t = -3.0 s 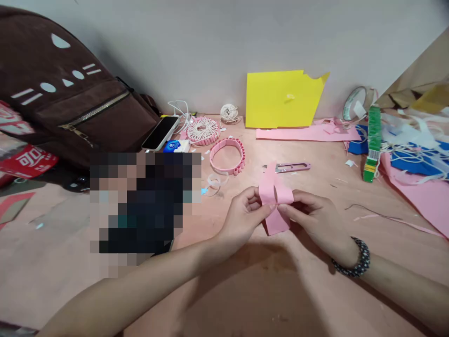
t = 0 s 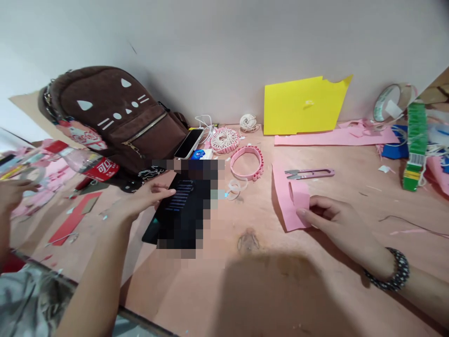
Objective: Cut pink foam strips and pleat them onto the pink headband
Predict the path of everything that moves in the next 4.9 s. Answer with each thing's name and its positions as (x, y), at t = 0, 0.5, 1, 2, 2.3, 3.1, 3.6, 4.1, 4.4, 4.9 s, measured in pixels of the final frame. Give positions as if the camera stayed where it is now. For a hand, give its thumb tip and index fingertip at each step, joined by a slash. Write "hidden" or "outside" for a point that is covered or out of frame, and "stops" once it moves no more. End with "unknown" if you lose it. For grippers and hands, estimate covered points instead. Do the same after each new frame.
right hand: (297, 209)/(296, 215) (296, 210)/(295, 215) (297, 211)/(296, 216) (304, 211)/(296, 207) (300, 211)/(292, 207) (295, 218)/(288, 214) (296, 218)/(286, 206) (302, 225)/(294, 220) (297, 224)/(294, 223) (300, 221)/(290, 212)

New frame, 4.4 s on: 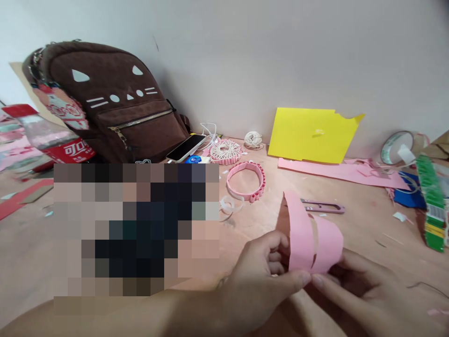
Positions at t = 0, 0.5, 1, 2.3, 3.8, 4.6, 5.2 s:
pink foam strip: (302, 239) (291, 241) (289, 235) (300, 237) outside outside outside
long pink foam strip: hidden hidden hidden (435, 35) (299, 168) stops
left hand: (321, 281)/(303, 260) (320, 276)/(312, 249) (320, 278)/(306, 235) (310, 251)/(307, 245) (289, 241)/(291, 229) (291, 242)/(296, 246) (294, 242)/(292, 237)
right hand: (306, 275)/(300, 271) (313, 272)/(296, 253) (304, 268)/(296, 261) (376, 83)/(376, 95) (295, 251)/(305, 279) (298, 252)/(299, 251) (296, 246)/(292, 239)

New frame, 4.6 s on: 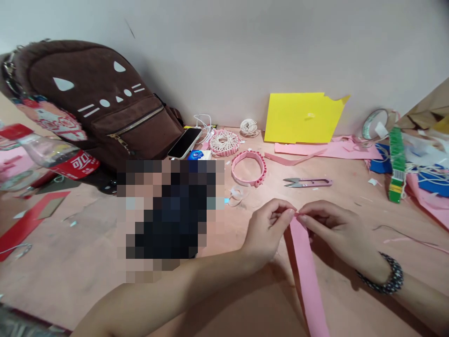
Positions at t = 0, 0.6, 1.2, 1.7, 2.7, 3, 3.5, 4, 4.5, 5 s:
pink foam strip: (307, 271) (303, 270) (298, 272) (299, 273) (274, 215) (276, 209) (275, 210) (279, 226) (278, 234) (283, 247)
pink-handled thread snips: (308, 183) (308, 183) (308, 183) (309, 180) (310, 199) (310, 206) (305, 207) (302, 204) (301, 205) (312, 196)
left hand: (294, 212)/(297, 215) (295, 212)/(293, 209) (294, 209)/(293, 213) (288, 204)/(282, 222) (279, 196)/(282, 208) (278, 196)/(281, 212) (278, 195)/(280, 211) (285, 202)/(285, 217) (284, 203)/(284, 219) (297, 211)/(298, 229)
right hand: (299, 218)/(299, 218) (298, 215)/(293, 210) (300, 212)/(295, 208) (314, 187)/(310, 184) unknown

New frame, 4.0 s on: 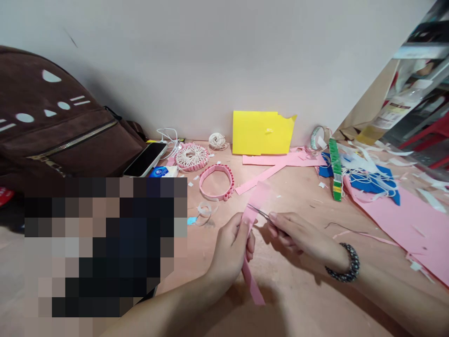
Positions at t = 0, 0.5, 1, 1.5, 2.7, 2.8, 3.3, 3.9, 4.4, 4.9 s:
pink foam strip: (246, 245) (246, 253) (250, 268) (251, 274) (251, 214) (252, 216) (251, 216) (251, 217) (250, 217) (257, 211)
pink-handled thread snips: (268, 217) (268, 218) (276, 208) (291, 191) (270, 216) (269, 216) (266, 219) (264, 220) (263, 223) (268, 217)
small pink foam piece: hidden hidden hidden (272, 203) (288, 178) stops
left hand: (250, 219)/(252, 234) (250, 219)/(251, 236) (262, 227)/(264, 244) (264, 231)/(266, 248) (249, 217)/(251, 235) (251, 219)/(252, 238) (250, 218)/(252, 236) (250, 217)/(256, 233) (252, 218)/(256, 234) (252, 221)/(254, 241)
right hand: (266, 212)/(277, 237) (266, 212)/(279, 238) (259, 224)/(267, 229) (276, 199)/(288, 210) (265, 210)/(269, 235) (265, 212)/(268, 236) (263, 217)/(270, 241) (262, 220)/(269, 245) (261, 222)/(271, 247) (266, 217)/(276, 240)

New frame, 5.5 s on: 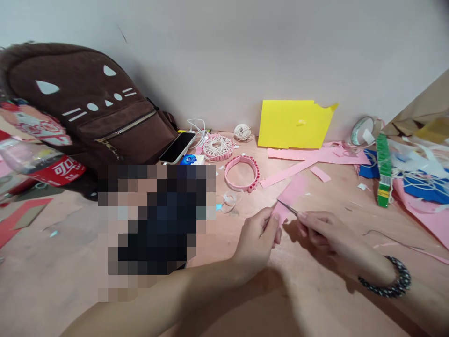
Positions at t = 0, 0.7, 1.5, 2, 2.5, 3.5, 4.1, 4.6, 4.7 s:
pink foam strip: (286, 204) (299, 221) (277, 201) (331, 256) (316, 204) (306, 211) stops
pink-handled thread snips: (297, 213) (329, 194) (305, 206) (301, 206) (293, 201) stops
left hand: (279, 214)/(279, 233) (289, 226)/(293, 246) (274, 211)/(280, 225) (309, 261)/(280, 272) (290, 248)/(290, 258) (151, 227)/(160, 207) (156, 227)/(164, 206) (101, 219)/(120, 197) (125, 217)/(137, 203)
right hand: (295, 212)/(306, 237) (306, 205)/(316, 218) (300, 207)/(298, 207) (299, 214)/(297, 203) (299, 207)/(313, 233) (295, 210)/(307, 236) (296, 211)/(305, 236) (300, 209)/(309, 234) (301, 211)/(309, 233)

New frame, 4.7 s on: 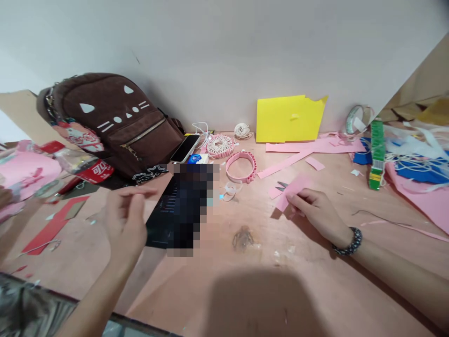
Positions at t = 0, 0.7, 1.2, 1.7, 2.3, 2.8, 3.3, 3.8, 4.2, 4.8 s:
pink foam strip: (292, 192) (283, 207) (266, 202) (275, 209) (273, 222) (273, 218) (275, 221) (276, 222) (275, 220) (276, 225)
pink-handled thread snips: (283, 187) (283, 187) (293, 188) (291, 184) stops
left hand: (144, 198)/(152, 190) (286, 205)/(280, 206) (268, 188)/(265, 189) (277, 199)/(274, 197) (275, 202)/(277, 203) (275, 203)/(277, 201) (276, 203)/(277, 200) (275, 203)/(276, 201) stops
right hand: (284, 192)/(293, 211) (286, 195)/(283, 191) (292, 191)/(296, 189) (283, 197)/(279, 196) (279, 207)/(274, 206) (279, 205)/(275, 205) (281, 205)/(274, 205) (280, 206)/(275, 205) (281, 207)/(276, 207) (284, 217)/(274, 209)

